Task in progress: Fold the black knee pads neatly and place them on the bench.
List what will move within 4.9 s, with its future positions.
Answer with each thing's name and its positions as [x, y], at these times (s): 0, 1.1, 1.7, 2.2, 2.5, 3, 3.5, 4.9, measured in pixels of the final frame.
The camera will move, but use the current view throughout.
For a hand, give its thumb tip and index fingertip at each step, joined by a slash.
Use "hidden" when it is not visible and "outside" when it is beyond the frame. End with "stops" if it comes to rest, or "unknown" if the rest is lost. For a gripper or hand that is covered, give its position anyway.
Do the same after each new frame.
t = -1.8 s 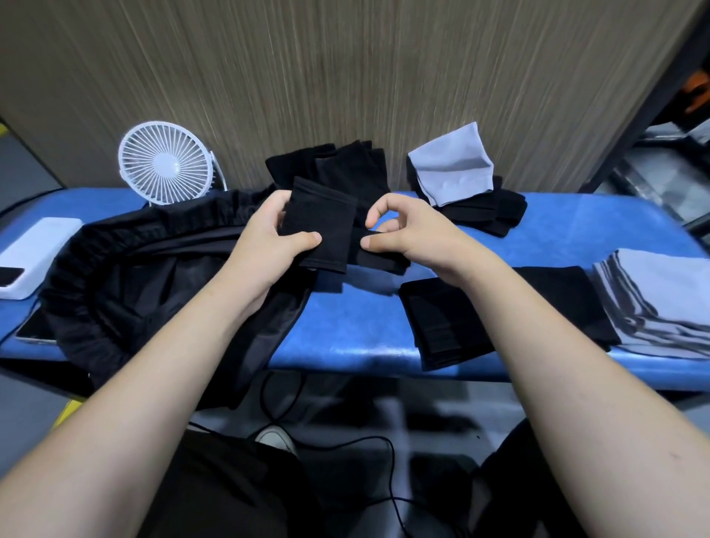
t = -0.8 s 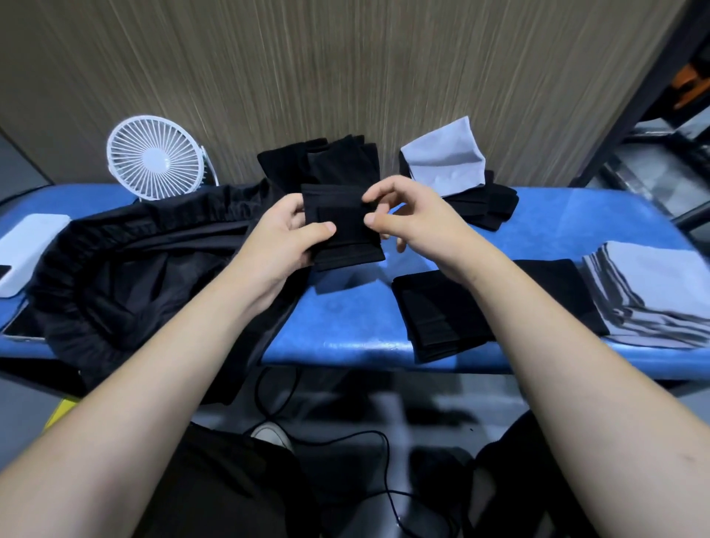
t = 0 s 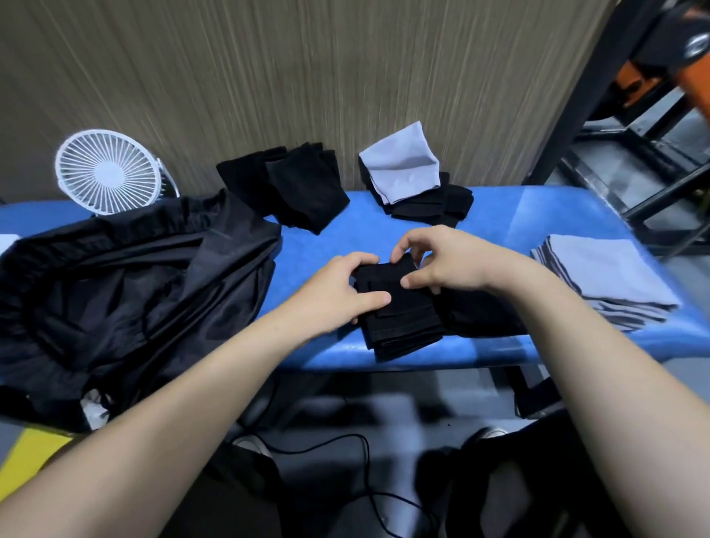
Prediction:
black wrap with velcro strap: [394, 291] [392, 310] stops
black knee pad with grey ring: [300, 189] [300, 189] [310, 183] [299, 193] [297, 196] [296, 198] [321, 209] [350, 281]
left hand: [388, 292]/[379, 258] [303, 218]/[305, 190] [315, 205]/[292, 173] [293, 192]/[281, 162] [291, 184]/[280, 162] [291, 179]/[289, 153] [296, 226]/[307, 175] [275, 292]/[279, 273]
right hand: [401, 283]/[393, 262] [338, 229]/[339, 222] [332, 224]/[329, 208] [309, 209]/[306, 204] [309, 212]/[308, 201] [287, 204]/[306, 210] [320, 190]/[316, 205] [407, 235]/[407, 212]

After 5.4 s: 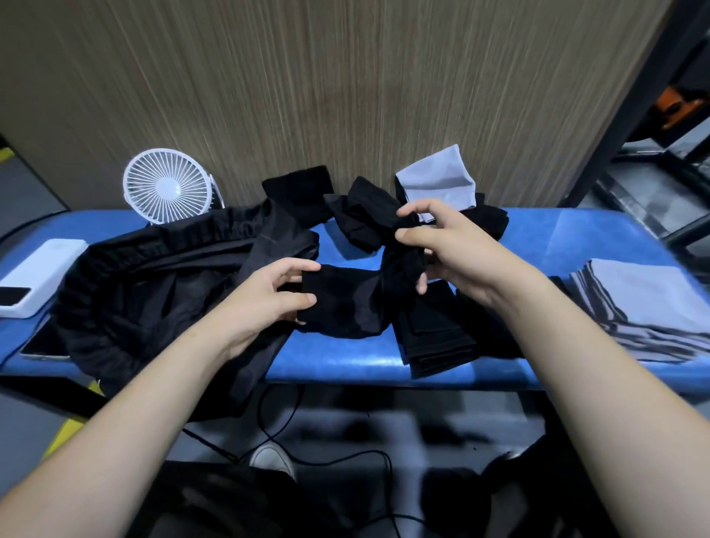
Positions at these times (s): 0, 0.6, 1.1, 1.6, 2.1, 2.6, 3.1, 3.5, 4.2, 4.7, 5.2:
black knee pad with grey ring: [372, 297] [331, 307] [322, 294] [311, 270] [365, 252] [535, 263] [572, 301] [570, 303] [532, 295] stops
left hand: [314, 299]/[323, 269] [315, 273]/[326, 269] [304, 280]/[316, 259] [285, 260]/[300, 235] [338, 245]/[318, 206] [463, 261]/[473, 241] [512, 286]/[526, 274] [514, 289]/[512, 273] [420, 238]/[419, 230] [339, 231]/[326, 218] [348, 204]/[351, 209]
right hand: [397, 236]/[396, 216] [326, 267]/[333, 251] [337, 268]/[339, 256] [335, 266]/[335, 236] [385, 256]/[384, 214] [521, 261]/[522, 238] [553, 294]/[546, 267] [544, 280]/[551, 253] [498, 269]/[502, 269] [398, 240]/[403, 238] [392, 232]/[406, 215]

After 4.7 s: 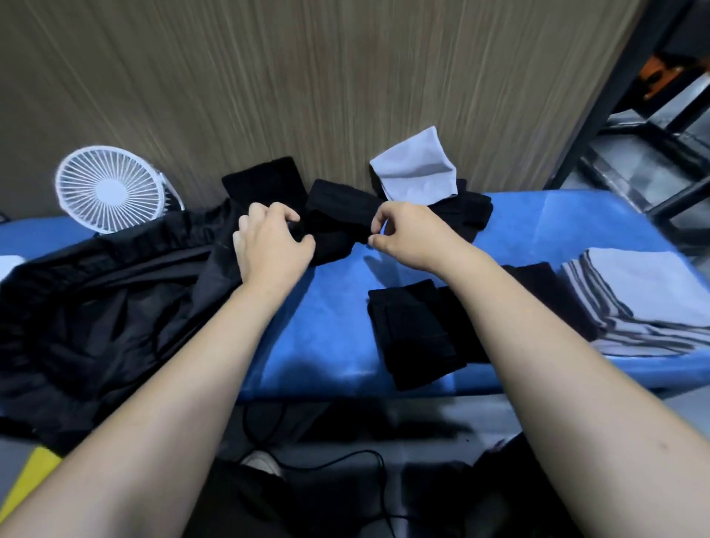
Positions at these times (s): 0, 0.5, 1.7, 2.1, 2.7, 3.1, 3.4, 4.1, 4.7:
black knee pad with grey ring: [342, 209] [346, 204] [397, 196] [375, 219] [360, 253] [357, 295] [349, 299] [294, 312] [284, 271]
left hand: [308, 230]/[293, 216] [315, 200]/[319, 206] [377, 259]/[368, 242] [325, 230]/[318, 229] [274, 240]/[272, 232] [289, 291]/[294, 269] [286, 301]/[293, 267] [281, 287]/[287, 270] [247, 279]/[255, 245]
right hand: [373, 238]/[378, 235] [367, 228]/[381, 208] [439, 153]/[438, 162] [471, 142]/[470, 153] [439, 213]/[442, 230] [426, 231]/[438, 230] [396, 225]/[401, 220] [275, 281]/[283, 280] [325, 262]/[326, 244]

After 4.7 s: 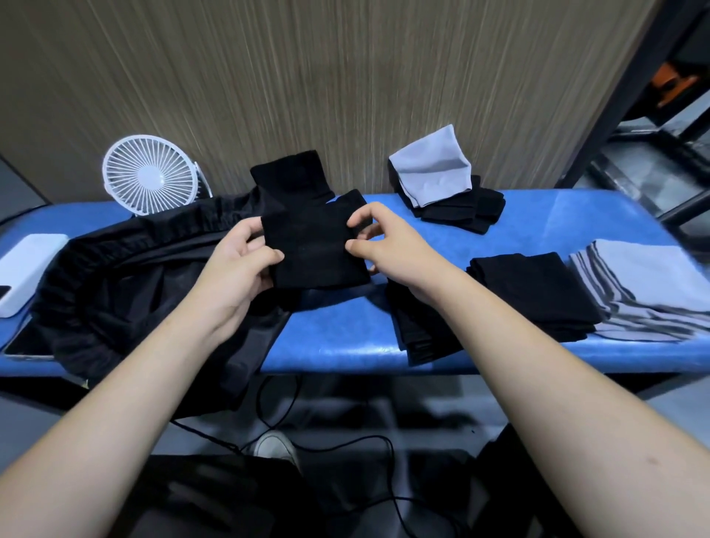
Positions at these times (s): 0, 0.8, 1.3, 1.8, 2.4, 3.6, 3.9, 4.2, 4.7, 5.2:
black knee pad with grey ring: [315, 249] [325, 248] [411, 235] [537, 255] [566, 275] [537, 278] stops
black knee pad with grey ring: [349, 202] [349, 202] [349, 202] [349, 202] [349, 202] [367, 210] [346, 221] [341, 233] [337, 229] [312, 240]
left hand: [278, 257]/[287, 226] [295, 247]/[289, 225] [366, 228]/[366, 217] [469, 246]/[462, 233] [501, 252]/[497, 248] [365, 235]/[363, 219] [333, 249]/[326, 234] [326, 236]/[323, 235] [323, 223]/[318, 222] [284, 225]/[279, 184]
right hand: [350, 244]/[350, 228] [348, 253]/[343, 230] [428, 233]/[425, 212] [544, 249]/[541, 226] [558, 265]/[564, 245] [453, 222]/[451, 224] [391, 234]/[392, 230] [352, 251]/[364, 232] [348, 226]/[370, 206] [328, 257]/[352, 247]

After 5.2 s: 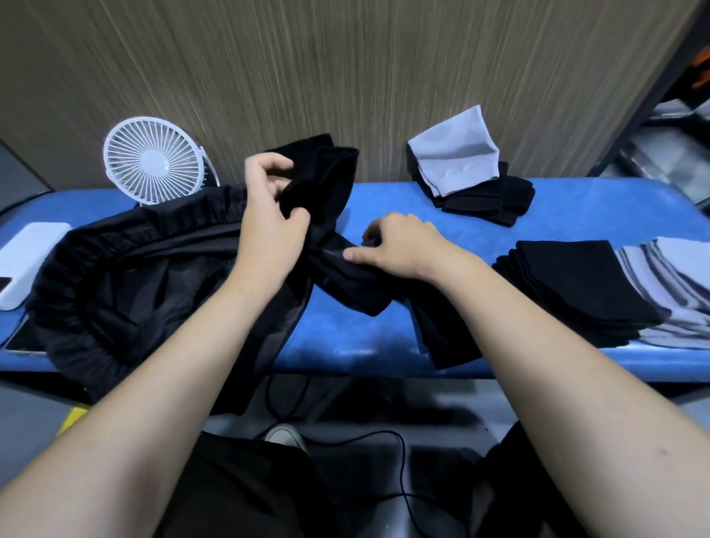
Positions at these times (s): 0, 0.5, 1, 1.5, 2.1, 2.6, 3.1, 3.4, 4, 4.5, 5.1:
black knee pad with grey ring: [327, 233] [315, 223] [330, 205] [364, 218] [377, 240] [351, 250] [321, 250] [316, 253] [314, 220] [387, 220] [592, 232]
left hand: [297, 217]/[292, 171] [267, 212]/[263, 180] [259, 227]/[233, 162] [280, 227]/[288, 205] [306, 250]/[313, 209] [331, 256]/[330, 205] [317, 213]/[318, 202] [309, 233]/[317, 215] [279, 227]/[302, 183] [359, 215]/[339, 156] [532, 236]/[535, 204]
right hand: [343, 251]/[368, 240] [363, 253]/[370, 247] [389, 195]/[407, 186] [437, 218]/[439, 180] [433, 221]/[421, 202] [365, 234]/[359, 196] [327, 226]/[330, 199] [336, 249]/[319, 236] [355, 215]/[361, 183] [419, 213]/[408, 188] [605, 225]/[595, 202]

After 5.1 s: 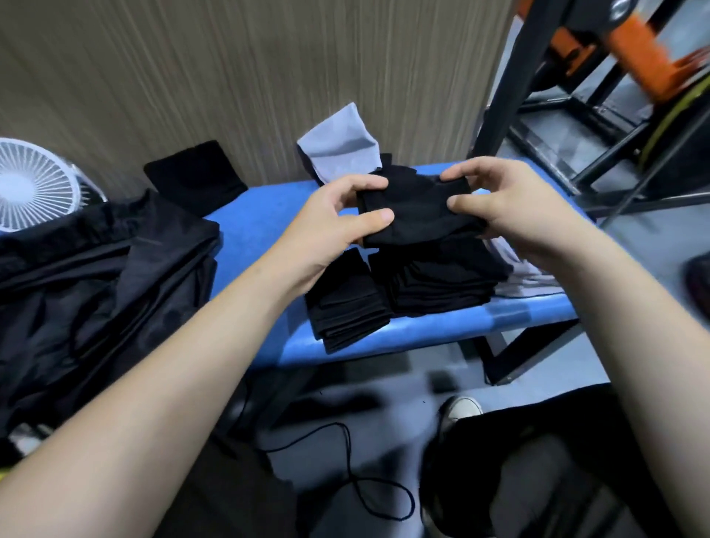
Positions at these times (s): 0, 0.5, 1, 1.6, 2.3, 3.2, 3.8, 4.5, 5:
black knee pad with grey ring: [417, 207] [451, 237] [444, 242] [432, 242] stops
light grey fabric sleeve: [341, 143] [341, 143] [341, 143] [341, 143] [333, 144] [310, 177] [239, 239] [235, 249] [234, 246]
left hand: [386, 217]/[387, 188] [424, 239]/[422, 212] [417, 245]/[410, 226] [403, 211]/[403, 218] [357, 184]/[347, 169] [313, 167]/[301, 181] [120, 189]/[156, 216] [134, 262]/[118, 245] [140, 257]/[147, 239]
right hand: [449, 200]/[438, 181] [470, 230]/[461, 207] [455, 231]/[455, 215] [442, 197]/[440, 203] [364, 163]/[380, 162] [297, 149]/[305, 161] [286, 208]/[268, 208] [297, 228]/[295, 198] [300, 245]/[294, 212]

